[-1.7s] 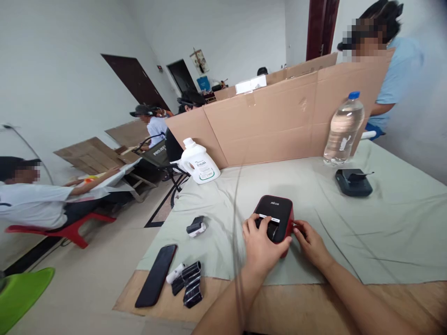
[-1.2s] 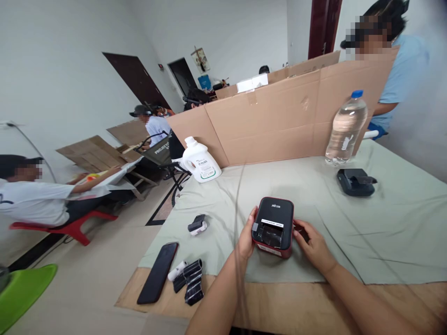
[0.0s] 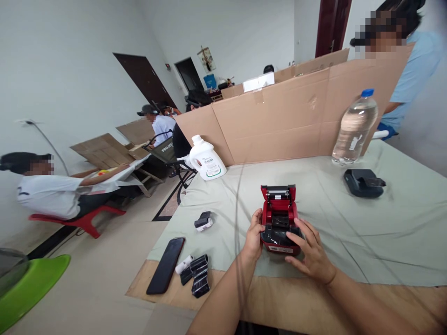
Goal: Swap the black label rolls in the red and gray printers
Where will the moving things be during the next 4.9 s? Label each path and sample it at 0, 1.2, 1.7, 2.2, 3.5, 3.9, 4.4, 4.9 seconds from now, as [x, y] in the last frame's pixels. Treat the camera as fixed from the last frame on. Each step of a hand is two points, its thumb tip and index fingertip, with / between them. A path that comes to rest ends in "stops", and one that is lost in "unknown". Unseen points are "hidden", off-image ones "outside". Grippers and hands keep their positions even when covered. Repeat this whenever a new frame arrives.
black label roll: [279, 224] [276, 218] [203, 247] hidden [187, 243] stops
black label roll: [204, 221] [204, 221] [204, 221] hidden [284, 216] [283, 217] [283, 218] [282, 225]
left hand: [264, 229]/[263, 210] [279, 220]/[279, 210] [203, 241]/[208, 234] unknown
right hand: [288, 255]/[287, 234] [306, 226]/[301, 219] [304, 227]/[300, 219] [302, 226]/[299, 220] [302, 225]/[298, 221] stops

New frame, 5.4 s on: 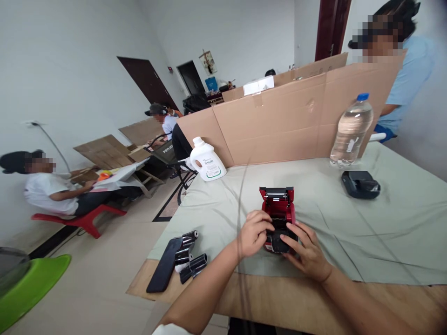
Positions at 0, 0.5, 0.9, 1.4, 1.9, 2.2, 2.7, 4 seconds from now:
red and black label printer: [279, 225] [280, 223] [279, 223] [277, 225] [282, 223] [250, 206] hidden [210, 192]
gray label printer: [360, 184] [360, 184] [360, 184] [360, 184] [360, 184] [360, 184] [360, 184] [351, 183]
left hand: [266, 229]/[276, 227] [278, 213]/[278, 206] [271, 229]/[276, 220] [264, 233]/[264, 219] [270, 238]/[263, 214] [234, 206]/[237, 202] unknown
right hand: [286, 253]/[280, 238] [288, 249]/[281, 238] [283, 247]/[287, 226] [292, 245]/[292, 225] [299, 230]/[292, 221] [290, 237]/[285, 231] [289, 236]/[284, 233] [341, 192]/[358, 181]

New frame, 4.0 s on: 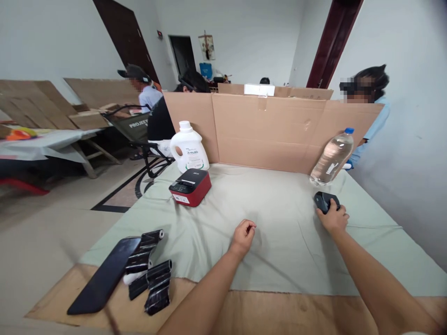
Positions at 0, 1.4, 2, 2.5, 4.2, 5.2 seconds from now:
gray label printer: [326, 202] [263, 233] [264, 236] [265, 236] [258, 236] [258, 238]
black label roll: [159, 278] [159, 278] [159, 278] [159, 278] [159, 278] [251, 235]
black label roll: hidden hidden [267, 230] [267, 230] [195, 259] [187, 260]
left hand: [253, 228]/[256, 228] [255, 228]/[253, 213] [256, 231]/[255, 216] [257, 230]/[256, 217] [255, 228]/[254, 221] [253, 231]/[254, 223]
right hand: [317, 208]/[331, 201] [269, 229]/[273, 215] [278, 224]/[275, 221] [276, 224]/[274, 216] [193, 255]/[195, 251] [252, 237]/[248, 228]

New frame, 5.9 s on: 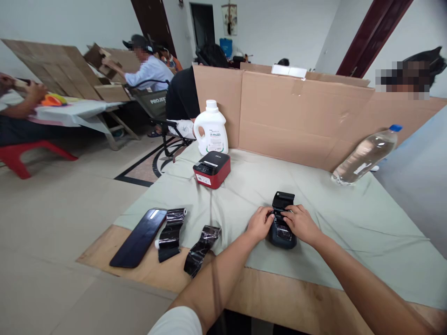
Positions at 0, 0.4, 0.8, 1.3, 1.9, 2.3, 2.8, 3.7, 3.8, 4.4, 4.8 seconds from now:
red and black label printer: [212, 169] [212, 169] [212, 169] [212, 169] [212, 169] [212, 169] [212, 169] [217, 170] [217, 170] [275, 203] [284, 216]
gray label printer: [283, 226] [284, 227] [283, 228] [286, 230] [280, 223] [300, 205] [352, 197] [355, 198] stops
left hand: [272, 215]/[274, 211] [271, 213]/[272, 208] [273, 213]/[273, 207] [281, 223]/[281, 208] [274, 213]/[270, 202] [273, 213]/[269, 206] [273, 218]/[275, 217] [226, 171]/[211, 156] [222, 176]/[209, 160] [287, 210]/[275, 196] [305, 244]/[291, 219]
right hand: [286, 215]/[281, 214] [296, 199]/[289, 198] [293, 214]/[290, 212] [294, 224]/[293, 213] [292, 225]/[292, 211] [310, 209]/[309, 206] [357, 203]/[359, 201] [326, 239]/[329, 229] stops

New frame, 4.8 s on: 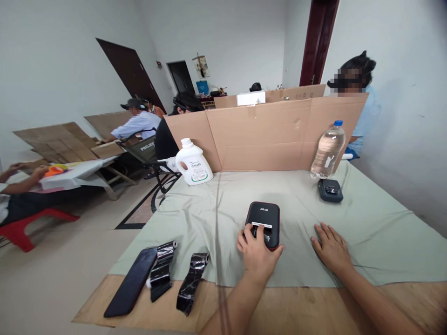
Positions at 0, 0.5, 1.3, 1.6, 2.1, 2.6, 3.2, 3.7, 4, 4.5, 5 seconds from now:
red and black label printer: [263, 225] [263, 230] [265, 229] [264, 233] [267, 233] [268, 233] [267, 233] [266, 232] [266, 232] [267, 228] [267, 232]
black label roll: [166, 252] [166, 252] [166, 252] [166, 252] [166, 252] [166, 252] [166, 254] [166, 255] [170, 257] [266, 244] [270, 235]
black label roll: hidden hidden hidden [264, 227] [267, 228] [268, 223] [191, 241] stops
left hand: [283, 247]/[267, 226] [243, 217]/[250, 210] [250, 236]/[249, 214] [250, 236]/[249, 215] [262, 220]/[266, 214] [269, 228]/[271, 218] [194, 238]/[199, 228] [168, 254]/[175, 243] [171, 260]/[181, 251] [266, 251]/[274, 239] [270, 228]/[273, 224]
right hand: [314, 238]/[316, 226] [285, 235]/[283, 220] [271, 247]/[269, 245] [281, 236]/[277, 230] [283, 226]/[281, 226] stops

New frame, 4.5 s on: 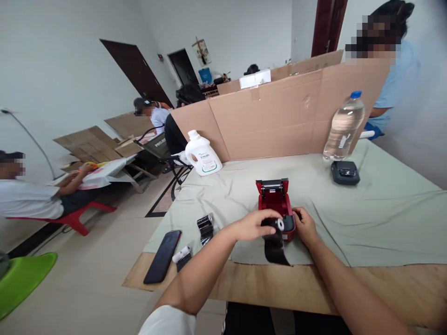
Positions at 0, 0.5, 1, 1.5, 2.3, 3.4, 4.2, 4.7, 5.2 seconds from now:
red and black label printer: [277, 212] [277, 216] [276, 214] [277, 215] [274, 213] [262, 207] [230, 188] [213, 178] [213, 178]
black label roll: [274, 226] [279, 218] [279, 217] [275, 216] hidden hidden hidden hidden hidden
left hand: [274, 232]/[282, 221] [279, 212]/[282, 209] [270, 199]/[277, 198] [264, 202]/[266, 192] [263, 226]/[264, 213] [241, 205]/[248, 201] unknown
right hand: [292, 211]/[290, 211] [293, 211]/[290, 212] [279, 236]/[278, 220] [273, 240]/[278, 220] [273, 235]/[282, 213] [285, 220]/[283, 210] [281, 222]/[278, 217] [285, 235]/[281, 233] [331, 175]/[349, 165]

